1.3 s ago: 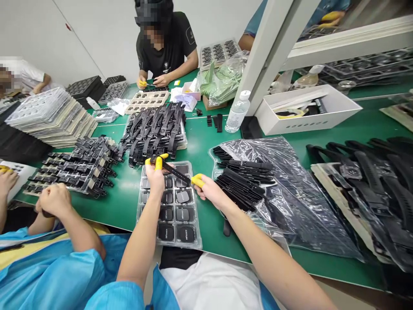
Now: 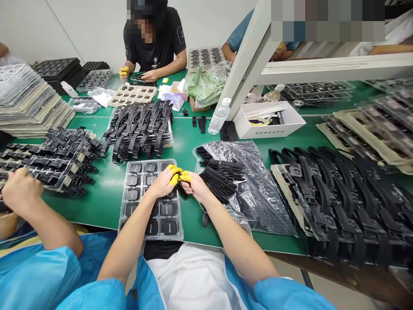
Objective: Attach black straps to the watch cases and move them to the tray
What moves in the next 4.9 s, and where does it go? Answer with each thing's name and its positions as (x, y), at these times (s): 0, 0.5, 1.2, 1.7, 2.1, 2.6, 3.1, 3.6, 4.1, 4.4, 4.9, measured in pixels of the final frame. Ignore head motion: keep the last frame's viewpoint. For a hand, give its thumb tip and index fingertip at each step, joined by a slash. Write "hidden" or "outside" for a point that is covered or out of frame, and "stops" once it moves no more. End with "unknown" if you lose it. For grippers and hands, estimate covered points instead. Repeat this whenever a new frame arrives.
black watch case: (177, 176) (176, 177) (162, 169) (166, 162) stops
black watch strap: (183, 186) (181, 185) (172, 175) (179, 167) stops
black watch case: hidden hidden hidden hidden hidden (152, 174) (178, 214) (178, 213) (180, 213) (177, 208) (133, 188)
black watch strap: hidden hidden hidden hidden hidden (236, 161) (189, 229) (190, 225) (196, 226) (195, 227) (162, 201)
left hand: (176, 176)/(184, 171) (176, 175)/(182, 170) (144, 164)/(151, 163) (152, 161)/(158, 157) (151, 167)/(153, 163) (156, 175)/(156, 172) (174, 219)/(186, 205) (175, 216)/(185, 203) (178, 219)/(187, 205) (176, 214)/(181, 200) (139, 186)/(135, 187)
right hand: (179, 177)/(184, 178) (178, 174)/(182, 177) (183, 178)/(181, 182) (194, 166)/(192, 164) (237, 159)/(238, 156) (240, 165)/(240, 163) (178, 218)/(181, 224) (182, 215)/(181, 219) (185, 212)/(187, 219) (185, 208)/(184, 215) (178, 214)/(182, 220)

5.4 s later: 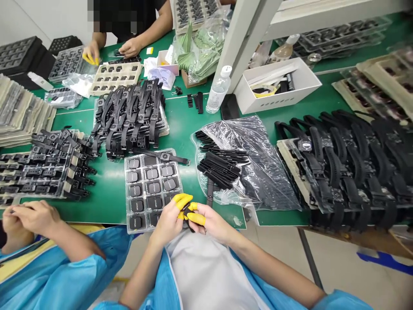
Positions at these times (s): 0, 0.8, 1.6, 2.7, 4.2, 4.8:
black watch case: (185, 211) (184, 214) (183, 217) (149, 160) stops
black watch strap: (191, 224) (189, 229) (189, 223) (160, 161) (131, 157) (131, 157)
left hand: (181, 211)/(193, 198) (184, 218)/(192, 203) (183, 224)/(190, 208) (133, 157)/(137, 155) (176, 207)/(177, 195) (174, 212)/(182, 200)
right hand: (185, 214)/(188, 218) (186, 213)/(190, 215) (186, 216)/(189, 220) (165, 163)/(165, 160) (180, 208)/(182, 215) (181, 211)/(182, 216)

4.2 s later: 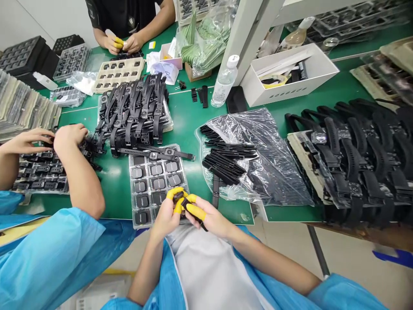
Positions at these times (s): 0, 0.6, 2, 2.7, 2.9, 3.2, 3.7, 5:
black watch case: (179, 199) (182, 206) (174, 211) (188, 211) (188, 215) (187, 215) (191, 216) (138, 161)
black watch strap: (196, 217) (200, 222) (183, 209) (198, 233) (193, 232) (190, 235) (191, 238) (150, 162)
left hand: (181, 203)/(182, 191) (179, 207)/(187, 196) (183, 208)/(183, 205) (186, 212)/(193, 197) (182, 216)/(196, 201) (185, 214)/(196, 202) (187, 221)/(195, 206) (129, 158)/(131, 158)
right hand: (186, 204)/(188, 211) (187, 207)/(188, 212) (189, 205)/(189, 211) (191, 211)/(190, 215) (188, 217)/(191, 222) (192, 213)/(193, 217) (189, 216)/(192, 218) (231, 160)/(230, 160)

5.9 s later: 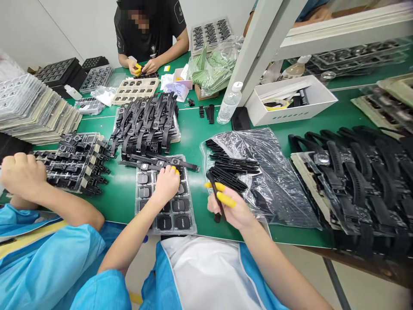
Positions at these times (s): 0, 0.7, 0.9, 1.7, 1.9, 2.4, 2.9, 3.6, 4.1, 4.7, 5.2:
black watch case: (174, 172) (186, 208) (188, 209) (188, 213) (188, 214) (188, 215) (187, 215) (153, 195) (186, 211) (189, 216) (191, 221)
black watch strap: (216, 194) (199, 223) (202, 224) (203, 227) (203, 227) (204, 228) (203, 230) (176, 207) (192, 219) (194, 222) (194, 232)
left hand: (177, 178)/(177, 178) (182, 213)/(193, 201) (183, 214)/(195, 202) (188, 219)/(196, 207) (187, 221)/(195, 208) (187, 221)/(196, 207) (186, 220)/(195, 208) (156, 191)/(150, 190) (184, 215)/(192, 201) (185, 218)/(195, 204) (186, 226)/(198, 210)
right hand: (217, 192)/(209, 188) (191, 215)/(192, 219) (192, 213)/(194, 221) (191, 214)/(194, 220) (192, 213)/(194, 221) (194, 215)/(193, 221) (192, 216)/(192, 222) (193, 218)/(198, 223) (188, 217)/(192, 222) (196, 219)/(196, 224) (198, 222)/(195, 227)

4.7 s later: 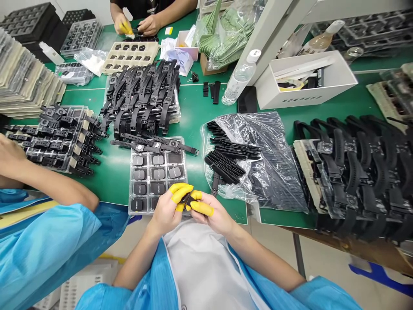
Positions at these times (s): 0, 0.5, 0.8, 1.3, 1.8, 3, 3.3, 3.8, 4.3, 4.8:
black watch case: (186, 199) (189, 205) (188, 203) (186, 205) (176, 199) (175, 156) stops
black watch strap: (190, 205) (190, 215) (192, 210) (190, 211) (191, 205) (190, 160) stops
black watch case: hidden hidden hidden hidden hidden hidden (156, 159) (174, 185) (180, 194) (183, 196)
black watch strap: hidden hidden hidden hidden hidden hidden (227, 157) (192, 198) (196, 211) (197, 208)
left hand: (181, 200)/(193, 187) (182, 209)/(196, 193) (183, 210)/(195, 192) (184, 211)/(192, 195) (165, 202)/(179, 186) (156, 165)/(158, 160) (157, 162)/(157, 161) (177, 190)/(178, 180) (176, 197)/(189, 186) (180, 202)/(189, 187)
right hand: (193, 202)/(192, 206) (195, 205)/(191, 210) (194, 203)/(192, 208) (188, 203)/(191, 209) (183, 208)/(184, 207) (222, 157)/(222, 154) (221, 156)/(222, 156) (189, 193)/(187, 194) (186, 198)/(187, 203) (188, 195)/(191, 201)

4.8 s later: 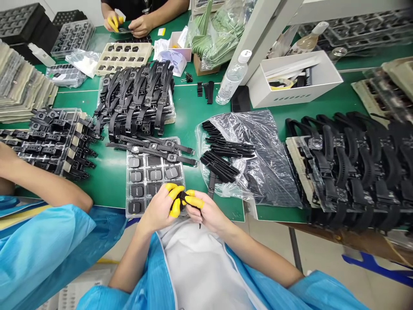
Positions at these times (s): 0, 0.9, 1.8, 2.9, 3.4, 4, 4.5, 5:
black watch case: (180, 197) (160, 193) (180, 201) (182, 201) (182, 204) (178, 201) (154, 168) (152, 160)
black watch strap: (194, 208) (175, 200) (185, 217) (184, 220) (186, 212) (189, 204) (167, 169) (163, 162)
left hand: (177, 203)/(186, 188) (163, 192)/(160, 187) (174, 203)/(186, 190) (179, 208)/(187, 193) (178, 212)/(188, 197) (176, 210)/(183, 192) (132, 170)/(141, 167) (134, 157)/(141, 156)
right hand: (186, 196)/(188, 202) (180, 201)/(180, 210) (181, 208)/(184, 210) (184, 203)/(187, 204) (182, 207)/(187, 208) (180, 204)/(181, 206) (173, 174)/(171, 171) (171, 165)/(170, 160)

